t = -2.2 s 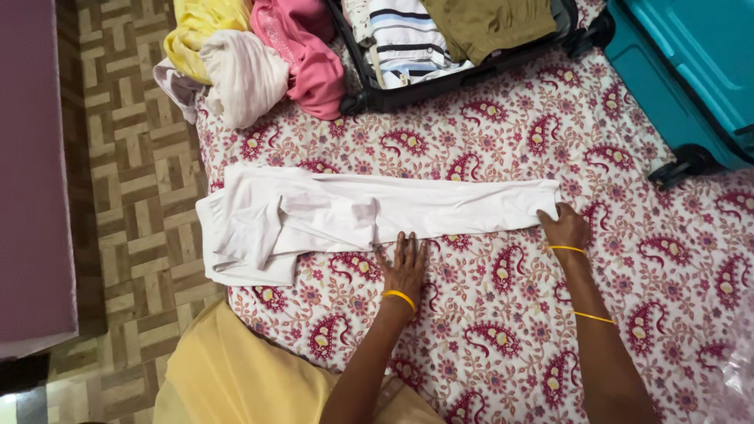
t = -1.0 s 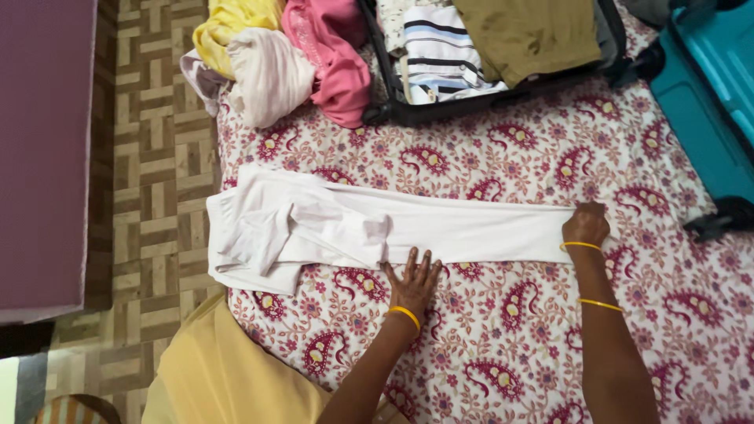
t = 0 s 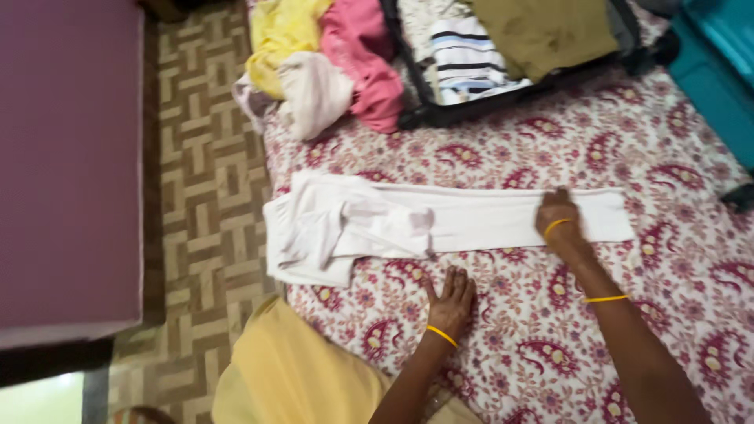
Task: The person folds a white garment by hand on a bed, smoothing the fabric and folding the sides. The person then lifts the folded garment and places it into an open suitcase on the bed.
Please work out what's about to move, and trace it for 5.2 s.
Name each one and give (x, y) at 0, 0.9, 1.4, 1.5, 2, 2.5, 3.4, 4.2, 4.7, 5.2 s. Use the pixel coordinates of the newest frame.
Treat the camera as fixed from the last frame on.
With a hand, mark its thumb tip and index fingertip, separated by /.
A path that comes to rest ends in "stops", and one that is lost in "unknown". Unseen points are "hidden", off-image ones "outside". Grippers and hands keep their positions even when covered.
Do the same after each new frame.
white leggings: (436, 220) (442, 211) (413, 209) (421, 211) (422, 212) (441, 220) (440, 210) (452, 207) (441, 214) (435, 216)
left hand: (465, 298)/(468, 273) (387, 274)/(385, 265) (383, 268)/(375, 255) (374, 266)/(369, 254) (376, 262)/(362, 247) (418, 270)/(404, 250) (420, 254)/(408, 254) (429, 216)/(430, 226) (443, 242)/(444, 247) (441, 249)/(445, 255)
right hand: (548, 232)/(550, 213) (336, 229)/(333, 226) (341, 217)/(341, 198) (327, 239)/(317, 216) (345, 185)/(348, 178) (664, 182)/(657, 175) (624, 239)/(630, 238) (672, 197)/(680, 189) (643, 213)/(646, 220) (638, 211)/(645, 217)

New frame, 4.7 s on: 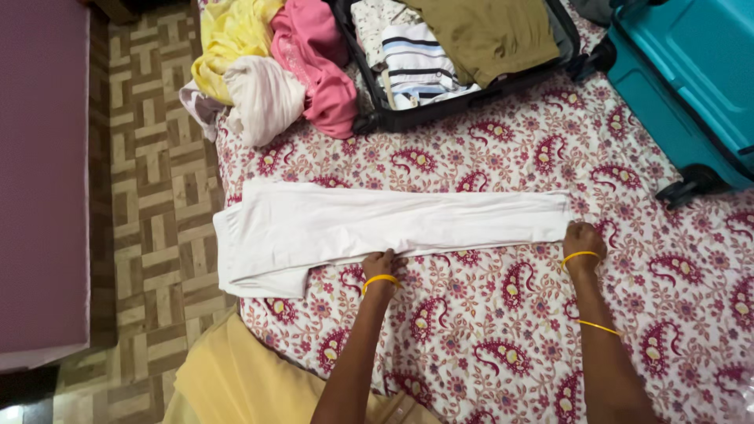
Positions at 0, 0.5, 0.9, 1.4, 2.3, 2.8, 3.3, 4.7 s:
white leggings: (389, 223) (382, 225) (388, 225) (393, 231) (386, 233) (402, 227) (322, 226) (320, 228)
left hand: (392, 251)/(393, 255) (390, 257)/(394, 264) (388, 255)/(392, 261) (401, 263)/(403, 271) (402, 271)/(394, 234) (411, 268)/(400, 232) (336, 252)/(334, 237) (323, 250)/(300, 217)
right hand: (571, 216)/(575, 222) (568, 214)/(574, 220) (560, 195)/(566, 192) (553, 204)/(571, 207) (530, 211)/(553, 191) (547, 217)/(569, 220) (386, 188)/(394, 189) (410, 221)/(428, 214)

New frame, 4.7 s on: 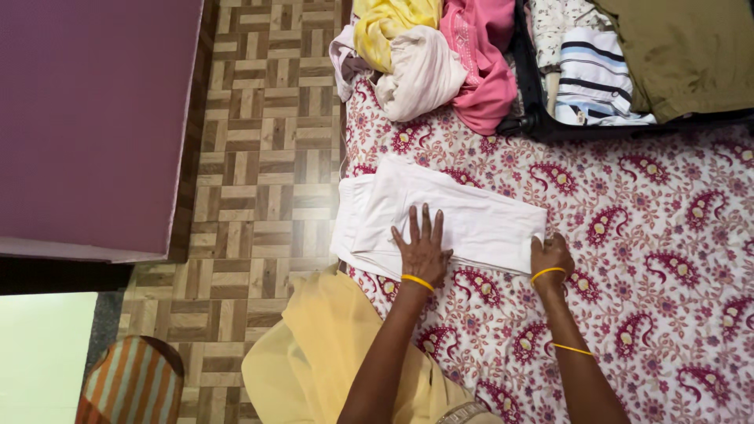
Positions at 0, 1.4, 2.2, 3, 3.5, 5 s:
white leggings: (442, 221) (503, 248) (502, 251) (497, 246) (496, 248) (444, 233)
left hand: (449, 248)/(436, 210) (572, 338)/(566, 294) (572, 293)/(574, 254) (570, 315)/(568, 265) (576, 302)/(560, 259) (417, 251)/(415, 248)
right hand: (533, 237)/(552, 233) (718, 289)/(711, 304) (709, 300)/(709, 310) (691, 281)/(705, 303) (702, 281)/(719, 302) (516, 246)/(527, 235)

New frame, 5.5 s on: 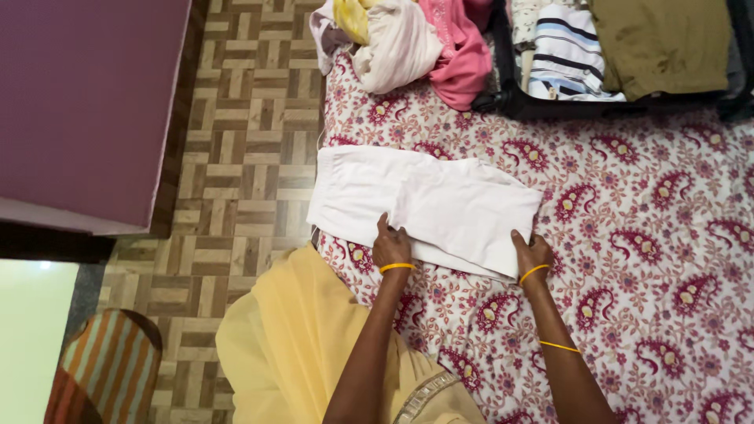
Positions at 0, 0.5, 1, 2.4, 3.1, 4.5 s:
white leggings: (426, 208) (431, 206) (431, 204) (487, 228) (482, 230) (459, 224)
left hand: (401, 230)/(386, 218) (402, 217)/(395, 215) (400, 218)/(394, 217) (507, 294)/(514, 255) (534, 261)/(513, 231) (468, 225)/(464, 218)
right hand: (514, 233)/(521, 236) (519, 232)/(523, 236) (517, 230)/(526, 235) (700, 279)/(696, 272) (695, 291)/(686, 299) (568, 269)/(565, 268)

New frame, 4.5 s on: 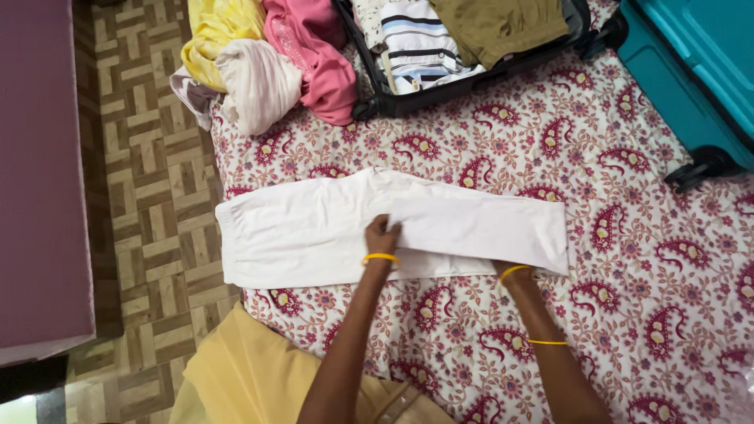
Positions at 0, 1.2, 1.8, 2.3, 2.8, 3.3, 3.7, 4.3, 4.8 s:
white leggings: (391, 226) (403, 226) (393, 230) (390, 230) (386, 227) (387, 230) (390, 236) (398, 229) (355, 228)
left hand: (399, 224)/(394, 219) (392, 224)/(381, 220) (373, 235)/(368, 230) (419, 255)/(405, 219) (416, 258)/(402, 218) (410, 253)/(391, 219) (407, 251)/(385, 216) (408, 263)/(380, 229) (420, 247)/(407, 226)
right hand: (502, 237)/(500, 237) (511, 241)/(508, 240) (512, 245)/(510, 243) (515, 246)/(512, 244) (519, 273)/(522, 265) (495, 237)/(513, 213) (498, 240)/(513, 217) (535, 230)/(542, 229) (455, 217)/(456, 210)

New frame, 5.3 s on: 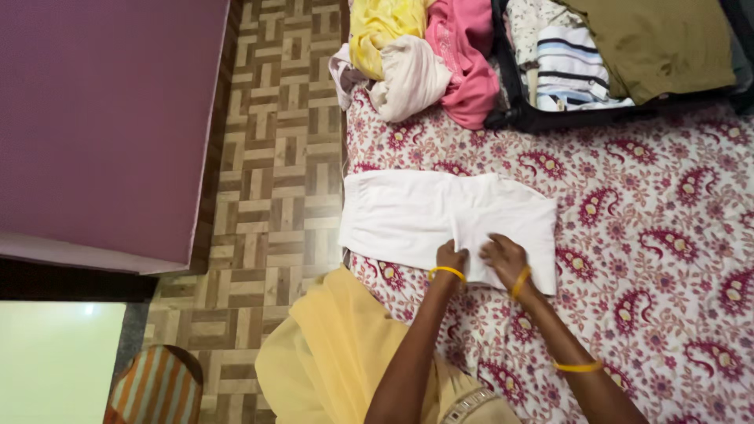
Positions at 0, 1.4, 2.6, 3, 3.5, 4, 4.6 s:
white leggings: (450, 226) (426, 221) (481, 227) (486, 252) (490, 250) (350, 235) (243, 199)
left hand: (466, 248)/(468, 242) (358, 217)/(356, 205) (404, 228)/(383, 223) (422, 259)/(399, 251) (417, 255)/(412, 246) (278, 259)/(272, 243) (193, 239)/(190, 229)
right hand: (488, 245)/(487, 236) (455, 240)/(458, 235) (553, 221)/(559, 218) (550, 254)/(558, 269) (547, 239)/(548, 232) (413, 208)/(414, 202) (283, 165)/(288, 166)

